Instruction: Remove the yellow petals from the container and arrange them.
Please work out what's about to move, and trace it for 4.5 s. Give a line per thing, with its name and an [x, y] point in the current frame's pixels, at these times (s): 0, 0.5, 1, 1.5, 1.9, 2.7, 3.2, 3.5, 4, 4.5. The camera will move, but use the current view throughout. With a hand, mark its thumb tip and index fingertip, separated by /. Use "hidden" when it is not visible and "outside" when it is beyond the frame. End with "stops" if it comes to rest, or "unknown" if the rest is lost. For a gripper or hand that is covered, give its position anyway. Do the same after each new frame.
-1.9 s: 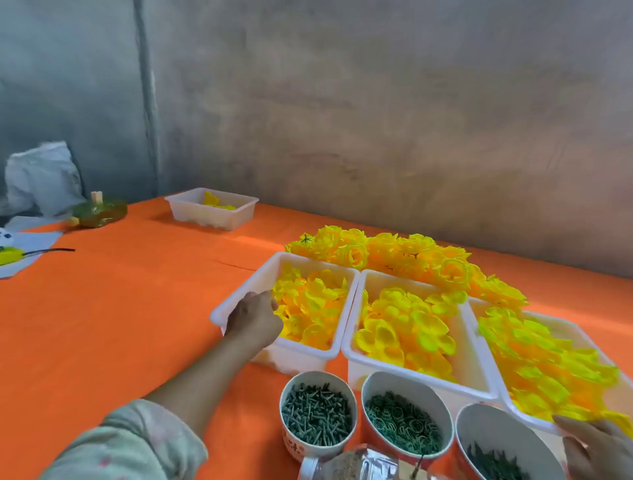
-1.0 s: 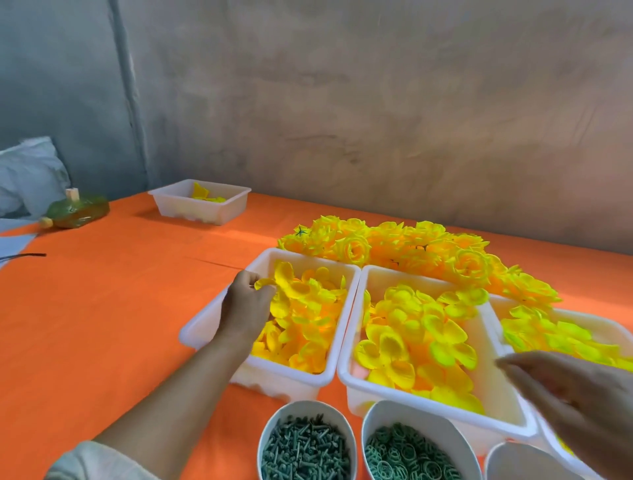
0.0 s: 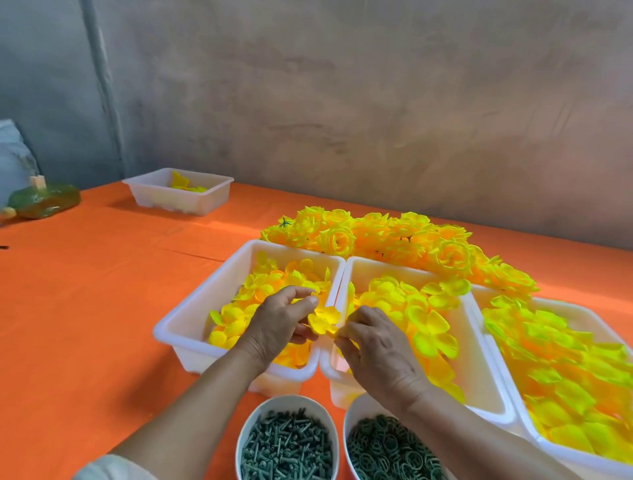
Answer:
small yellow petal piece: [323, 319] [329, 320] [330, 310] [326, 311] [320, 309] [326, 319] [322, 316] [326, 317] [328, 307] [332, 309]
left hand: [316, 299]/[320, 295] [319, 315]/[328, 295] [329, 318]/[325, 287] [330, 329]/[333, 286] [331, 320]/[325, 299] [334, 333]/[338, 318] [320, 322]/[341, 310] [321, 318]/[342, 309] [331, 319]/[331, 294] [321, 315]/[329, 297]
right hand: [339, 339]/[342, 342] [338, 334]/[342, 334] [336, 320]/[335, 325] [332, 325]/[336, 329] [331, 318]/[328, 324] [332, 318]/[326, 317] [327, 320]/[323, 319] [328, 319]/[326, 322] [329, 318]/[326, 321] [341, 310]/[339, 300]

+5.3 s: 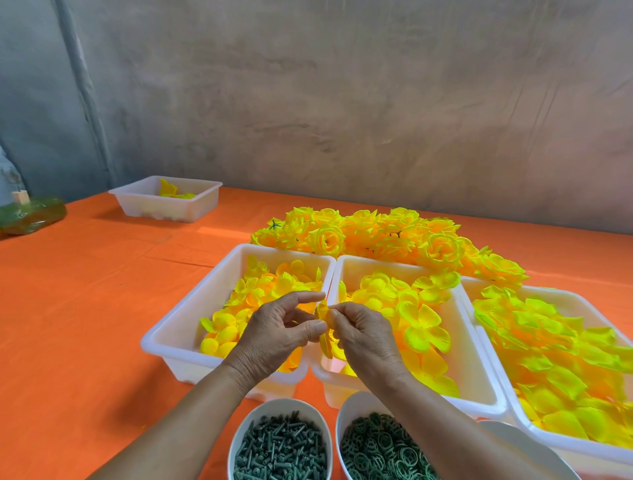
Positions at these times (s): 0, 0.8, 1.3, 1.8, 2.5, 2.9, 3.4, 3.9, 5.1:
small yellow petal piece: [326, 327] [328, 326] [323, 317] [332, 317] [316, 321] [309, 323] [310, 329] [305, 320] [307, 312]
left hand: [325, 323]/[326, 296] [326, 323]/[325, 300] [331, 327]/[320, 321] [325, 341]/[314, 332] [309, 310]/[307, 308] [301, 304]/[305, 323] [309, 308]/[302, 325] [301, 296]/[302, 318] [300, 297]/[284, 307]
right hand: [329, 307]/[320, 319] [327, 307]/[324, 322] [330, 307]/[332, 320] [341, 302]/[341, 317] [321, 312]/[322, 319] [311, 303]/[319, 319] [299, 308]/[316, 312] [319, 314]/[317, 315] [308, 315]/[316, 312]

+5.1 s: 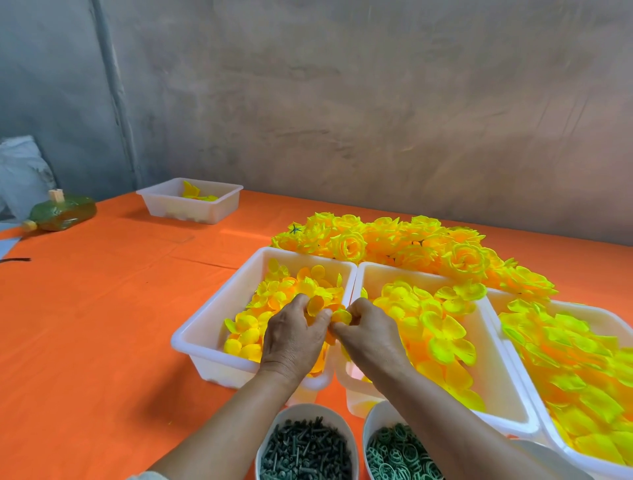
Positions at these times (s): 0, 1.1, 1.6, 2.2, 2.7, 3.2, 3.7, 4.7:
small yellow petal piece: [331, 318] [319, 279] hidden hidden hidden hidden hidden hidden
yellow four-lobed petal piece: hidden [383, 358] [383, 358] [392, 359] [412, 319] [421, 335] [429, 333] [442, 334]
left hand: [326, 303]/[309, 312] [293, 324]/[279, 302] [313, 307]/[296, 277] [364, 345]/[367, 333] [395, 315]/[383, 292] [407, 319]/[391, 305] [437, 335]/[424, 312] [459, 344]/[452, 318]
right hand: [333, 321]/[341, 318] [332, 261]/[342, 275] [420, 351]/[416, 355] [441, 364]/[440, 373] [457, 342]/[452, 345] [431, 356]/[424, 351] [437, 356]/[440, 357] [444, 350]/[438, 358]

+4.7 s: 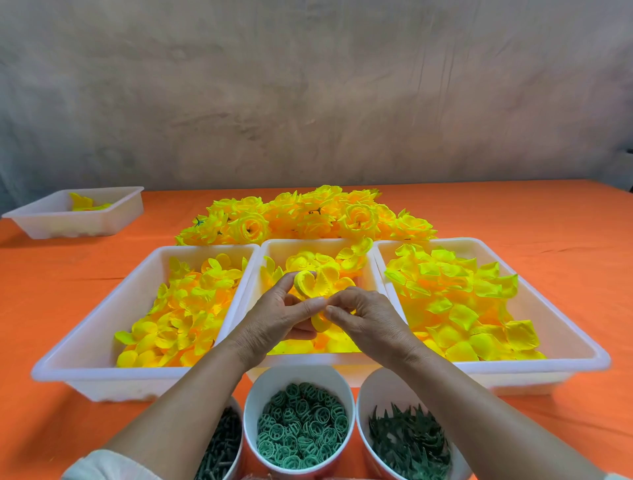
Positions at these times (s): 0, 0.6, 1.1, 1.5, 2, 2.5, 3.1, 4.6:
yellow four-lobed petal piece: [321, 292] [321, 300] [279, 279] [294, 283] [321, 290] [325, 289] [330, 290] [328, 296]
left hand: [328, 297]/[324, 275] [312, 299]/[316, 300] [271, 286]/[276, 283] [292, 294]/[287, 279] [307, 307]/[320, 279] [315, 301]/[321, 276] [322, 307]/[320, 292] [316, 304]/[317, 293]
right hand: [321, 306]/[320, 314] [339, 287]/[338, 298] [390, 267]/[383, 274] [322, 300]/[330, 273] [306, 314]/[310, 308] [309, 314]/[312, 305] [311, 315]/[316, 312] [319, 309]/[319, 314]

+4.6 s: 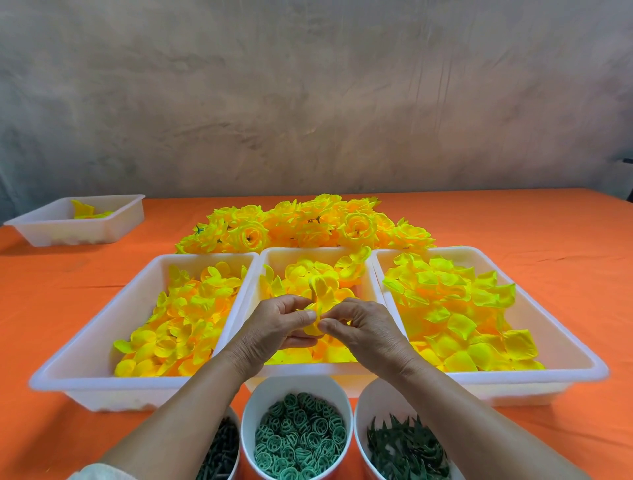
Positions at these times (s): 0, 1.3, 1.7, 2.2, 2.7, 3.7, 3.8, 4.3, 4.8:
yellow four-lobed petal piece: [326, 305] [322, 310] [321, 323] [323, 312] [356, 288] [316, 312] [315, 311] [332, 279] [363, 326]
left hand: [315, 313]/[315, 302] [321, 315]/[325, 303] [320, 319]/[322, 314] [299, 315]/[324, 318] [289, 313]/[296, 313] [303, 324]/[316, 308] [308, 317]/[316, 307] [309, 295]/[297, 291] [318, 318]/[315, 325]
right hand: [317, 318]/[317, 323] [319, 319]/[336, 323] [313, 321]/[338, 329] [347, 292]/[346, 306] [378, 278]/[369, 281] [344, 294]/[341, 304] [343, 287]/[342, 304] [358, 284]/[358, 285] [428, 303]/[426, 303]

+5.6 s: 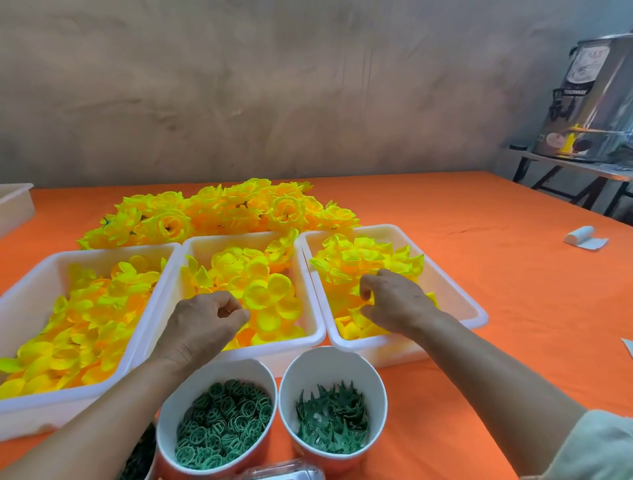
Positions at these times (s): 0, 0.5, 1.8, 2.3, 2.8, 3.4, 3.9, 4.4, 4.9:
large yellow petal piece: hidden [357, 309] [338, 279] [336, 279] [328, 277] [338, 268] [325, 281] [327, 280] [316, 280]
left hand: [248, 310]/[242, 320] [248, 309]/[242, 320] [324, 275]/[312, 283] [340, 294]/[322, 267] [311, 279]/[310, 269] [310, 276]/[324, 267] [318, 279]/[322, 284] [318, 289]/[326, 281] [320, 291]/[323, 260]
right hand: [363, 306]/[360, 295] [341, 290]/[338, 282] [339, 281]/[346, 275] [348, 261]/[346, 275] [348, 271]/[350, 274] [371, 259]/[371, 263] [328, 306]/[327, 281] [330, 288]/[340, 284] [363, 259]/[400, 244]

